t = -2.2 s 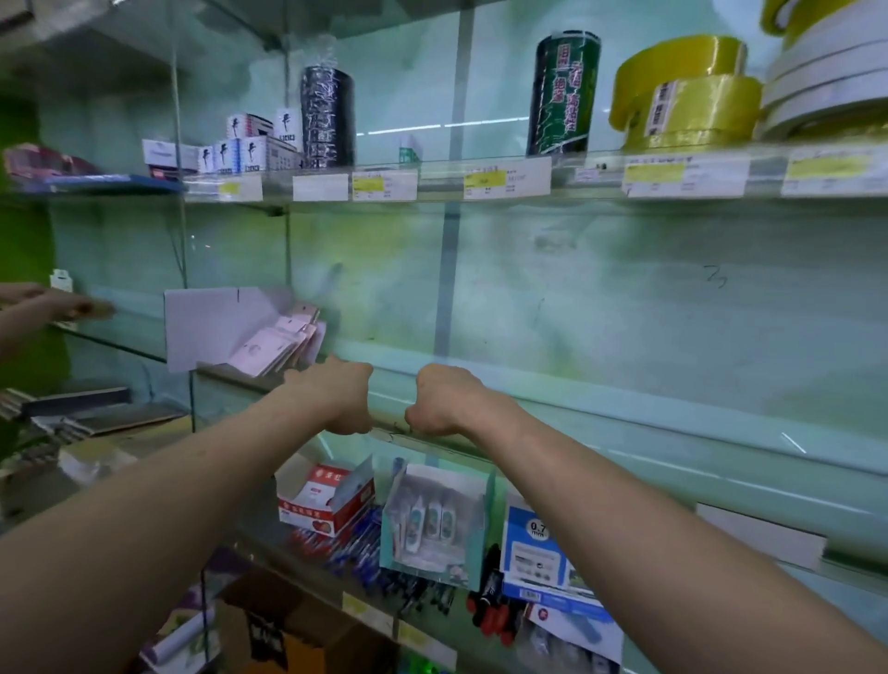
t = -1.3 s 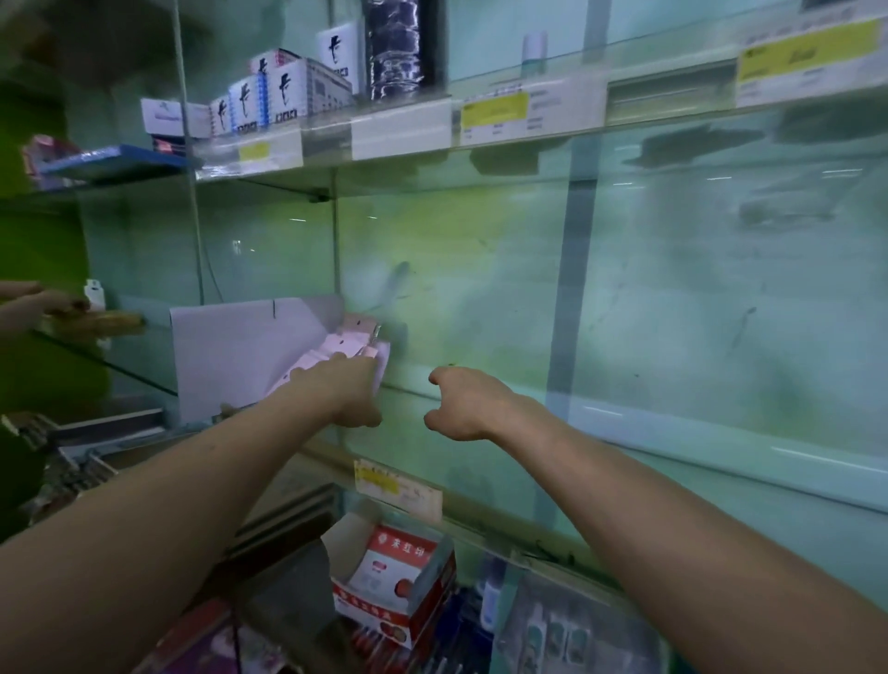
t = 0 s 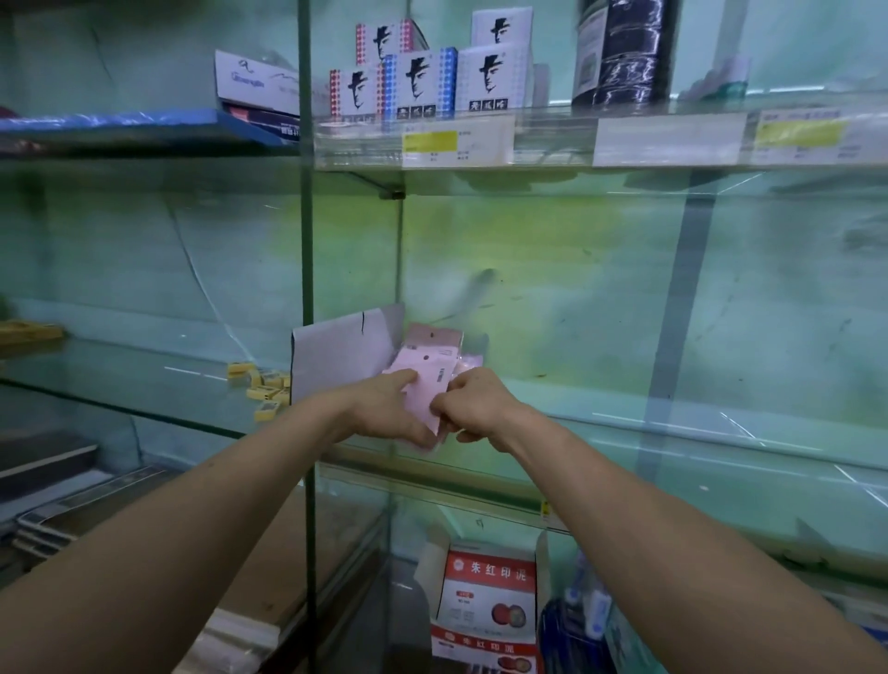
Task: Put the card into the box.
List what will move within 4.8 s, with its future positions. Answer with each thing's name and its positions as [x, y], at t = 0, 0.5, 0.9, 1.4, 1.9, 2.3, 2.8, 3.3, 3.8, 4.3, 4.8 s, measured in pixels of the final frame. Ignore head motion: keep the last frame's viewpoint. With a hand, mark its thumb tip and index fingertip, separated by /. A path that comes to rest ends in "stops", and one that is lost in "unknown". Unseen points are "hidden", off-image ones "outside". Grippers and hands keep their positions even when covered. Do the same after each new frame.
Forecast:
pink cartoon card packet: [426, 389] [478, 360] [488, 372] [565, 388] outside hidden hidden hidden hidden hidden hidden
pink cartoon card packet: hidden [433, 411] [420, 424] [484, 386] [810, 488] outside hidden hidden hidden hidden hidden
left hand: [435, 442]/[413, 372] [413, 439]/[433, 380] [420, 426]/[427, 357] [465, 356]/[475, 351] [813, 437]/[780, 410] outside unknown
right hand: [443, 408]/[440, 411] [520, 369]/[523, 353] [522, 372]/[531, 373] [613, 372]/[607, 356] outside unknown

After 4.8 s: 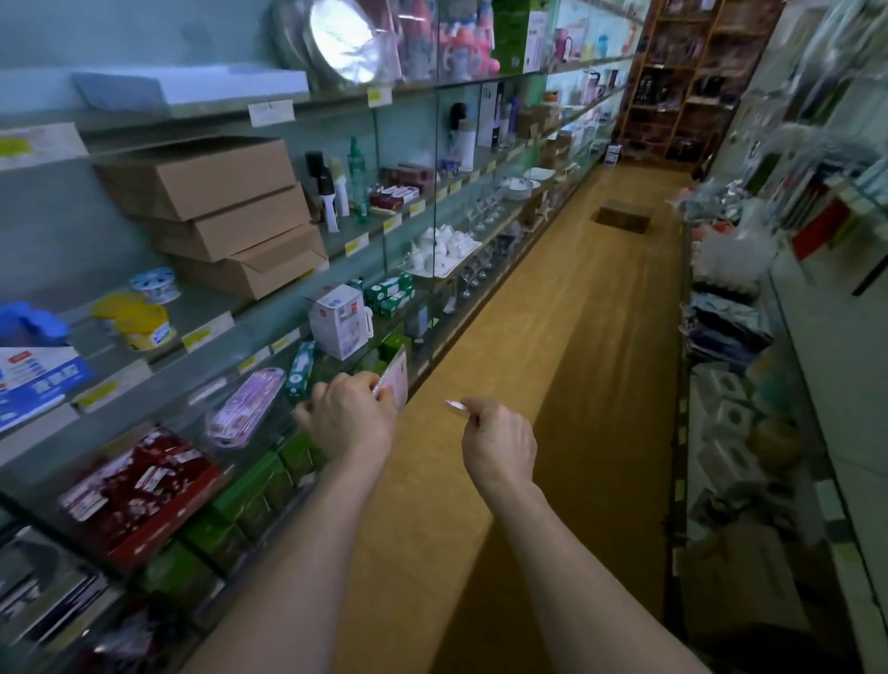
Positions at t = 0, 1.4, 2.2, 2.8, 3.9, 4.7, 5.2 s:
pink cartoon card packet: [457, 406] [381, 227] [331, 41] outside outside [193, 42] [245, 53]
pink cartoon card packet: [394, 378] [348, 226] [305, 45] outside [167, 14] [140, 29] [160, 35]
left hand: [381, 381]/[371, 374] [343, 235]/[350, 244] [289, 27]/[294, 54] outside outside/[160, 2] [151, 18]/[158, 15] [138, 21]/[143, 10]
right hand: [479, 416]/[463, 393] [395, 221]/[377, 228] [355, 37]/[331, 32] outside [218, 3]/outside [227, 27]/outside [249, 27]/[246, 35]

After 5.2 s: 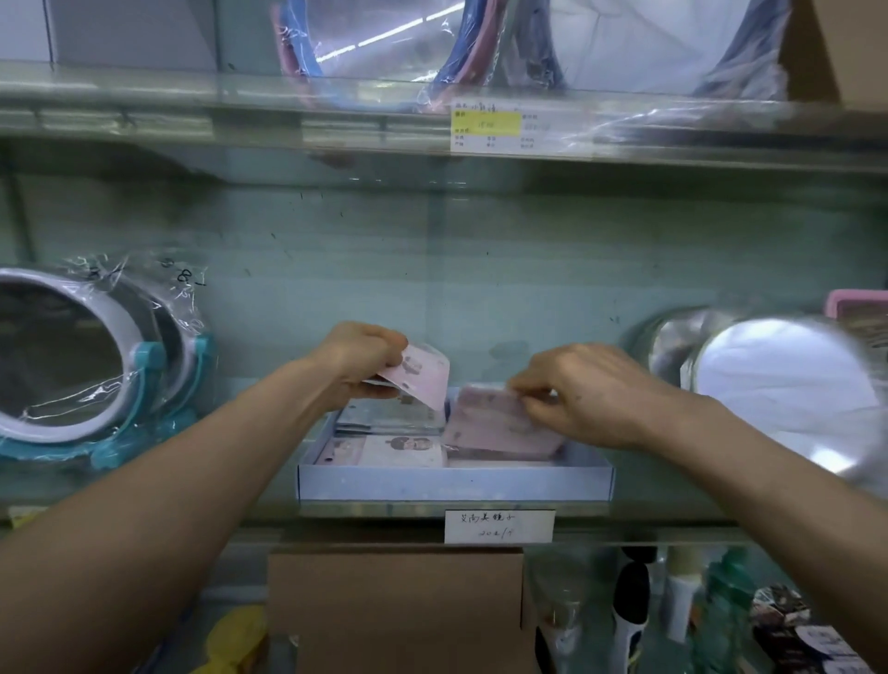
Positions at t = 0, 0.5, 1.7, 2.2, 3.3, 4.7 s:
pink cartoon card packet: [502, 422] [488, 457] hidden hidden [481, 458] hidden
pink cartoon card packet: [416, 375] [432, 378] [472, 342] [465, 389] [403, 453] [384, 453]
left hand: [396, 362]/[412, 349] [410, 371]/[420, 352] [453, 370]/[463, 380] [441, 400]/[456, 406] [426, 455]/[429, 438] [350, 411]/[357, 404]
right hand: [523, 390]/[522, 394] [503, 471]/[524, 485] [483, 357]/[473, 359] [508, 375]/[492, 345] [503, 477]/[497, 462] [432, 407]/[392, 415]

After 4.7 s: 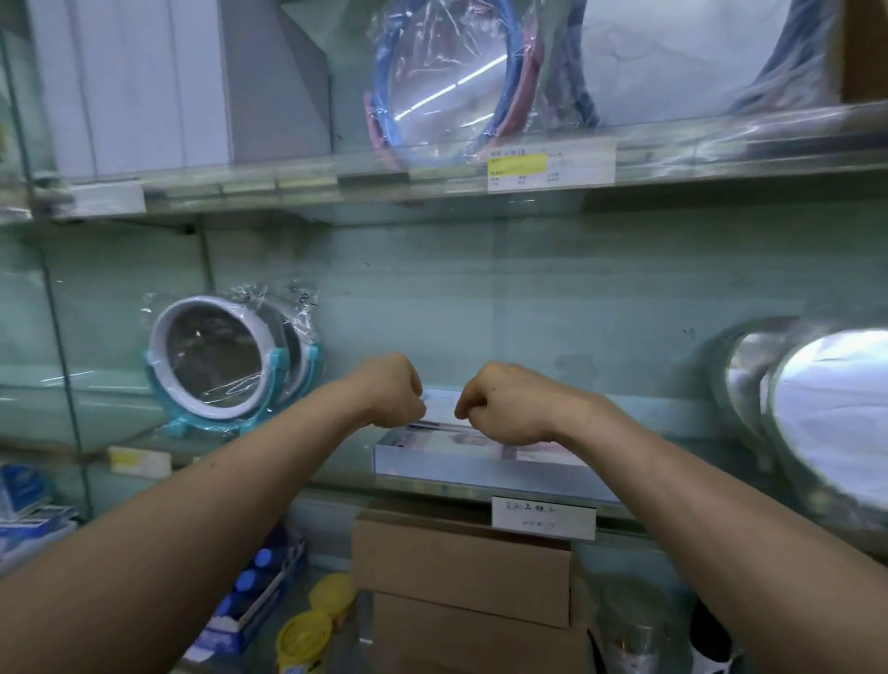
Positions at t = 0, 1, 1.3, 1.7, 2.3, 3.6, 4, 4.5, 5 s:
left hand: [416, 406]/[422, 401] [5, 452]/[36, 396] outside outside outside outside outside outside outside
right hand: [482, 406]/[451, 411] [54, 441]/[60, 448] outside outside outside outside outside outside outside

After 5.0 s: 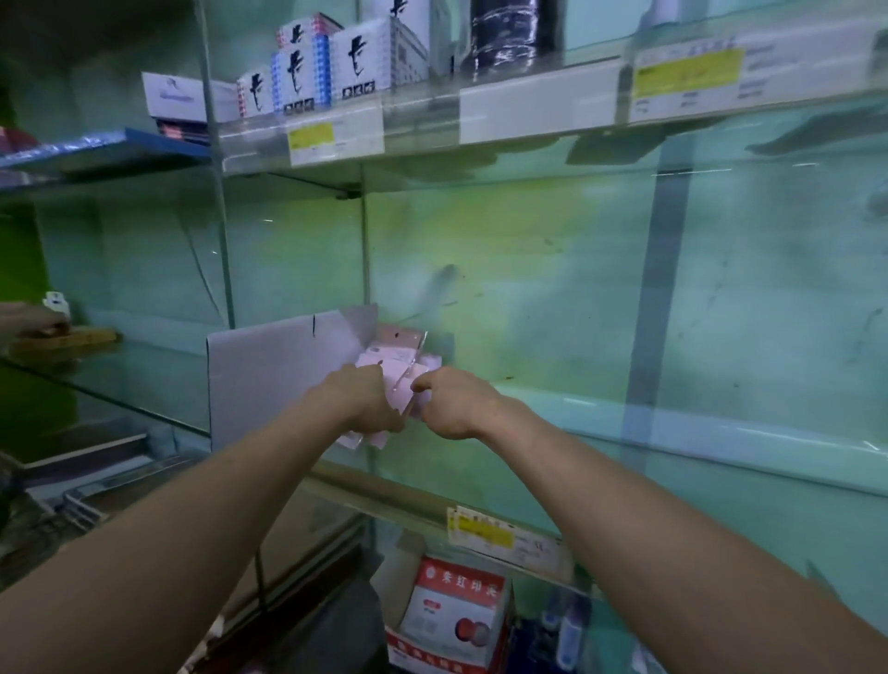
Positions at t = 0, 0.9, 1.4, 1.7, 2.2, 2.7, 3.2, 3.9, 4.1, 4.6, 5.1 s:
pink cartoon card packet: [407, 389] [392, 381] [392, 401] [427, 401] [650, 419] outside hidden hidden hidden hidden hidden
pink cartoon card packet: [382, 364] [369, 362] [385, 361] [401, 348] [581, 374] outside hidden hidden hidden hidden hidden
left hand: [403, 421]/[381, 403] [392, 408]/[374, 393] [373, 375]/[369, 368] [378, 353]/[380, 350] [540, 369]/[545, 372] outside unknown
right hand: [426, 405]/[410, 394] [389, 392]/[380, 401] [392, 410]/[389, 398] [455, 387]/[450, 384] [680, 400]/[662, 389] outside unknown

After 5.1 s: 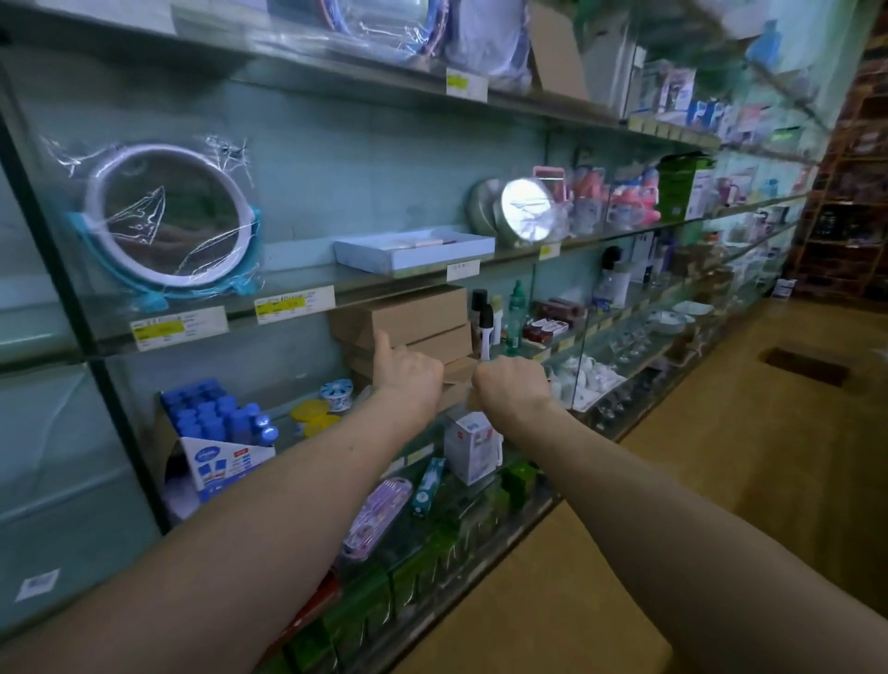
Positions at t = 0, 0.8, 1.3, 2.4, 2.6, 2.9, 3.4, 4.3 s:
pink cartoon card packet: [473, 396] [506, 219] [475, 192] [450, 199] [441, 188] [419, 198] [409, 202] [409, 194]
pink cartoon card packet: [412, 340] [492, 209] [452, 176] [390, 221] [398, 227] [405, 228] [393, 231] [390, 211]
left hand: [418, 381]/[421, 383] [454, 204]/[472, 211] [434, 172]/[437, 179] [382, 203]/[386, 195] [396, 197]/[399, 214] [400, 199]/[407, 212] [387, 208]/[390, 205] [383, 189]/[385, 193]
right hand: [495, 379]/[487, 381] [534, 206]/[521, 207] [496, 180]/[483, 184] [461, 186]/[449, 176] [450, 183]/[440, 169] [439, 199]/[428, 185] [430, 202]/[416, 176] [437, 201]/[429, 202]

